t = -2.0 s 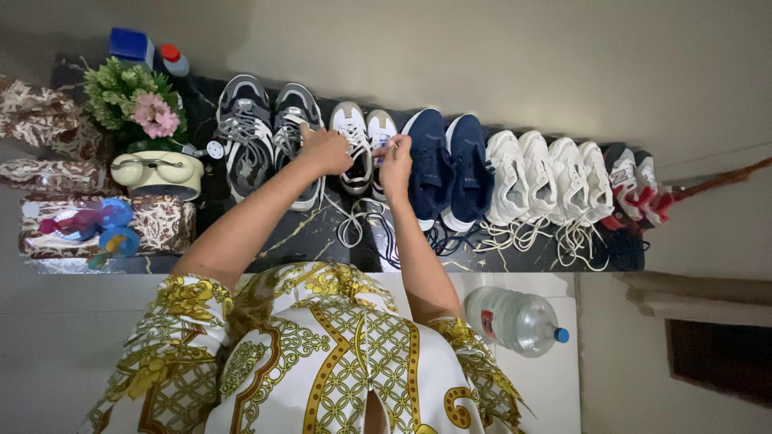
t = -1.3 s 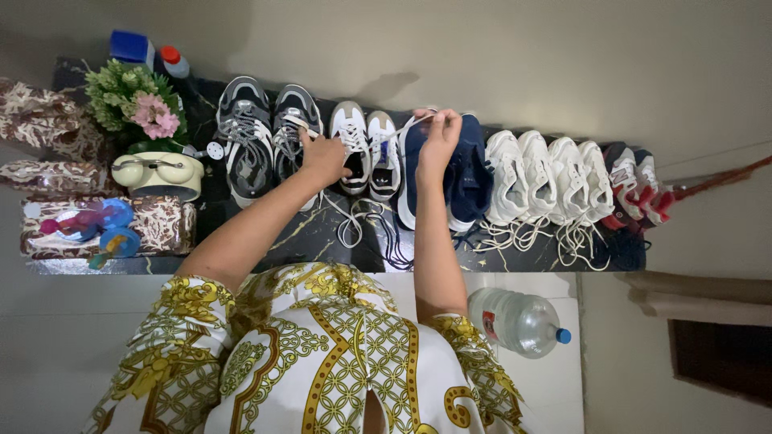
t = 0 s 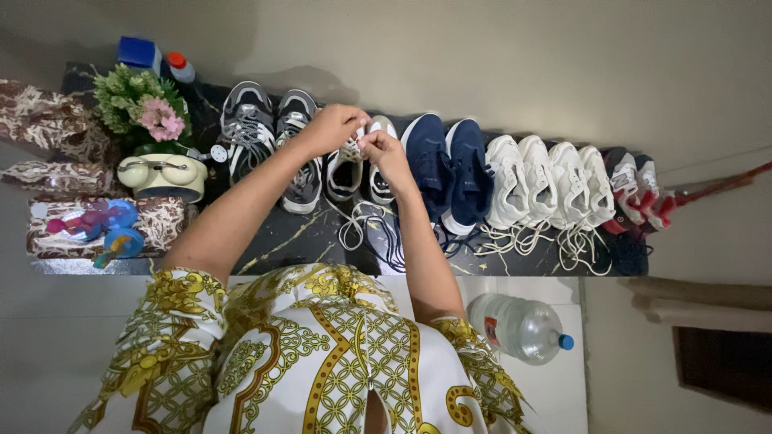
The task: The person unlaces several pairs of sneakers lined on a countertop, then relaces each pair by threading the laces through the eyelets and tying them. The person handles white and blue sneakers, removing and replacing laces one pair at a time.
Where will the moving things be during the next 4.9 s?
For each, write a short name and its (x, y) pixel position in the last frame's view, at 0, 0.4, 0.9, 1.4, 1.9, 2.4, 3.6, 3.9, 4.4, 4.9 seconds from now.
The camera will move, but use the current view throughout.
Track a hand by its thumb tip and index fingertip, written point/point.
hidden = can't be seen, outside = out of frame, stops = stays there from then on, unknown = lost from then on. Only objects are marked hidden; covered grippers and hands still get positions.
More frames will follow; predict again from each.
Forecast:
left hand: (364, 120)/(366, 119) (360, 139)/(375, 131) (337, 129)/(343, 126) (334, 162)/(333, 153) (330, 146)/(333, 143) (359, 155)/(360, 153) (352, 156)/(357, 151) (348, 154)/(350, 151) stops
right hand: (364, 146)/(364, 148) (363, 139)/(372, 129) (375, 139)/(370, 141) (369, 165)/(368, 155) (372, 154)/(368, 158) (370, 148)/(364, 155) (349, 158)/(353, 154) (350, 155)/(357, 152) (351, 154)/(351, 153) (355, 156)/(352, 158)

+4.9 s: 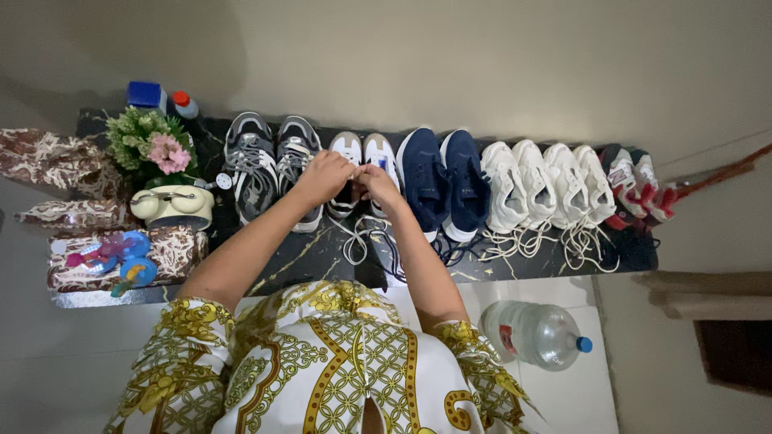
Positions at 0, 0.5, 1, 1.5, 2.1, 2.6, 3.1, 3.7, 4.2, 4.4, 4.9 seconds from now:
white shoelace: (355, 170) (352, 171) (350, 172) (334, 175) (313, 179) stops
white shoelace: (356, 244) (356, 244) (356, 244) (360, 248) (393, 212) (424, 160) (391, 126) (352, 109) (376, 114) (390, 164) (497, 131)
left hand: (349, 176)/(350, 172) (337, 180)/(340, 169) (331, 188)/(335, 180) (355, 189)/(366, 183) (401, 186)/(390, 187) (417, 89)/(422, 102) (367, 20)/(382, 22) (294, 45)/(306, 40) (317, 94)/(321, 96) (381, 100)/(385, 100) (496, 101)/(514, 83)
right hand: (357, 176)/(354, 178) (369, 170)/(366, 169) (378, 175)/(378, 174) (372, 223)/(365, 212) (399, 183)/(397, 183) (417, 182)/(406, 183) (408, 176)/(421, 160) (414, 148)/(404, 151) (455, 140)/(470, 111) (450, 131)/(447, 121) (396, 153)/(392, 152)

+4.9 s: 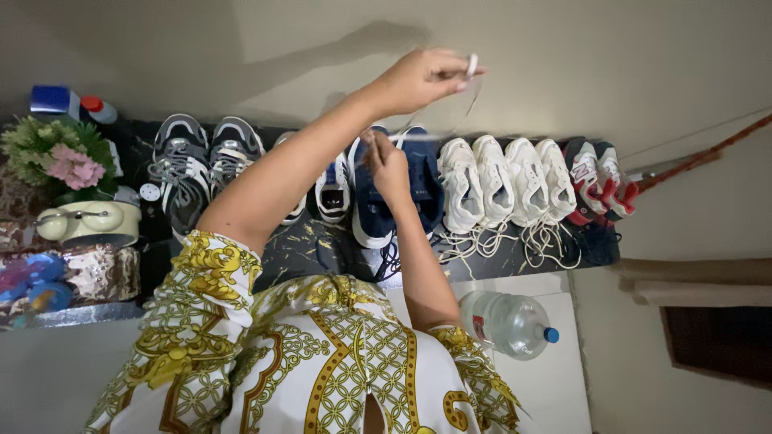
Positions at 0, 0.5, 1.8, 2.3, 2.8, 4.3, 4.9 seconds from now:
white shoelace: (463, 108) (394, 148) (394, 149) (392, 149) (392, 147) (384, 134) (376, 120)
left hand: (463, 89)/(479, 73) (330, 147)/(328, 145) (333, 159)/(331, 157) (331, 157)/(328, 153) (331, 156)/(328, 151) (341, 181)/(338, 149) (334, 168)/(339, 155)
right hand: (370, 142)/(366, 142) (361, 151)/(358, 138) (343, 152)/(341, 150) (334, 170)/(333, 146) (337, 157)/(340, 147) (340, 116)/(342, 119) (470, 80)/(464, 80)

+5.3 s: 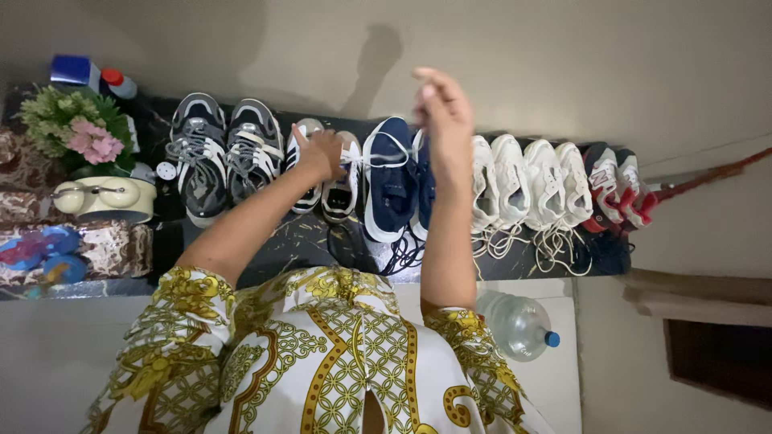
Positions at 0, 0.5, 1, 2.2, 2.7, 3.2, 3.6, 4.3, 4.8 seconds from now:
white shoelace: (390, 151) (398, 157) (394, 159) (387, 158) (387, 157) (331, 130) (349, 150) (349, 151) (298, 119)
left hand: (343, 174)/(339, 141) (346, 179)/(347, 179) (342, 165)/(330, 150) (334, 150)/(337, 149) (336, 150)/(334, 149) (306, 91)/(302, 83) (328, 125)/(332, 110) (336, 155)/(333, 147) (257, 81)/(250, 80)
right hand: (427, 88)/(419, 75) (358, 137)/(360, 140) (350, 160)/(351, 156) (345, 158)/(346, 156) (347, 160)/(347, 159) (349, 170)/(352, 153) (358, 172)/(366, 150) (358, 176)/(367, 168) (358, 177)/(367, 172)

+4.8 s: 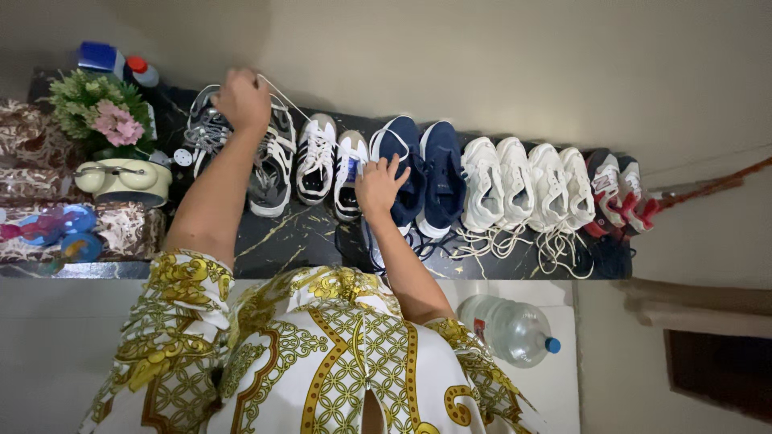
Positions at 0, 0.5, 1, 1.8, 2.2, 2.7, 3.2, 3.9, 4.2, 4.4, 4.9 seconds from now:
white shoelace: (302, 117) (333, 142) (336, 151) (340, 156) (348, 121) (404, 112) (389, 88) (392, 163) (392, 161) (338, 140) (365, 138)
white sneaker with beige toe and blue tongue label: (350, 176) (344, 180) (344, 180) (344, 180) (344, 180) (344, 180) (344, 180) (347, 181) (350, 181) (350, 182) (350, 192)
left hand: (261, 78)/(254, 77) (321, 124)/(303, 134) (311, 130)/(301, 119) (319, 87)/(323, 84) (371, 48)/(381, 44) (412, 7)/outside (360, 71)/(364, 59) (322, 152)/(320, 148) (319, 145)/(314, 142) (316, 121)/(302, 120) (346, 90)/(350, 94)
right hand: (361, 175)/(370, 171) (384, 149)/(407, 139) (389, 150)/(398, 139) (396, 127)/(395, 129) (406, 89)/(406, 80) (454, 31)/outside (397, 102)/(397, 99) (354, 167)/(342, 150) (356, 167)/(341, 149) (349, 154)/(350, 146) (384, 113)/(385, 101)

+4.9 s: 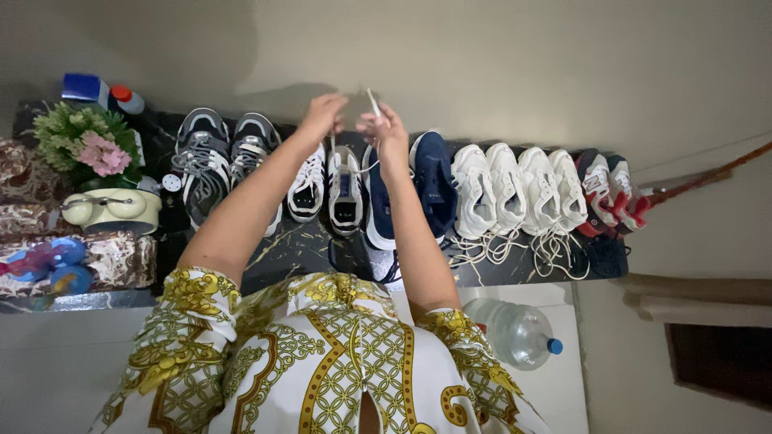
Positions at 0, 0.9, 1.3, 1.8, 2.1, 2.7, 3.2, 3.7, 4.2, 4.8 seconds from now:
white shoelace: (362, 145) (393, 123) (394, 129) (368, 144) (368, 136) (369, 136) (369, 136) (368, 135) (358, 143) (372, 91)
white sneaker with beige toe and blue tongue label: (345, 189) (345, 189) (345, 189) (351, 185) (348, 178) (347, 177) (349, 177) (344, 171) (343, 175) (347, 178)
left hand: (342, 99)/(346, 103) (421, 17)/(425, 14) (376, 23)/(372, 18) (346, 167)/(335, 156) (345, 180)/(332, 168) (338, 173)/(332, 167) (340, 165)/(331, 162) (338, 152)/(335, 152) (343, 174)/(337, 162) (348, 181)/(338, 161)
right hand: (379, 120)/(380, 108) (441, 42)/(433, 36) (420, 62)/(415, 55) (364, 157)/(366, 157) (357, 159)/(360, 161) (352, 161)/(354, 162) (348, 162)/(348, 161) (343, 160)/(343, 152) (339, 150)/(341, 148) (416, 41)/(417, 33)

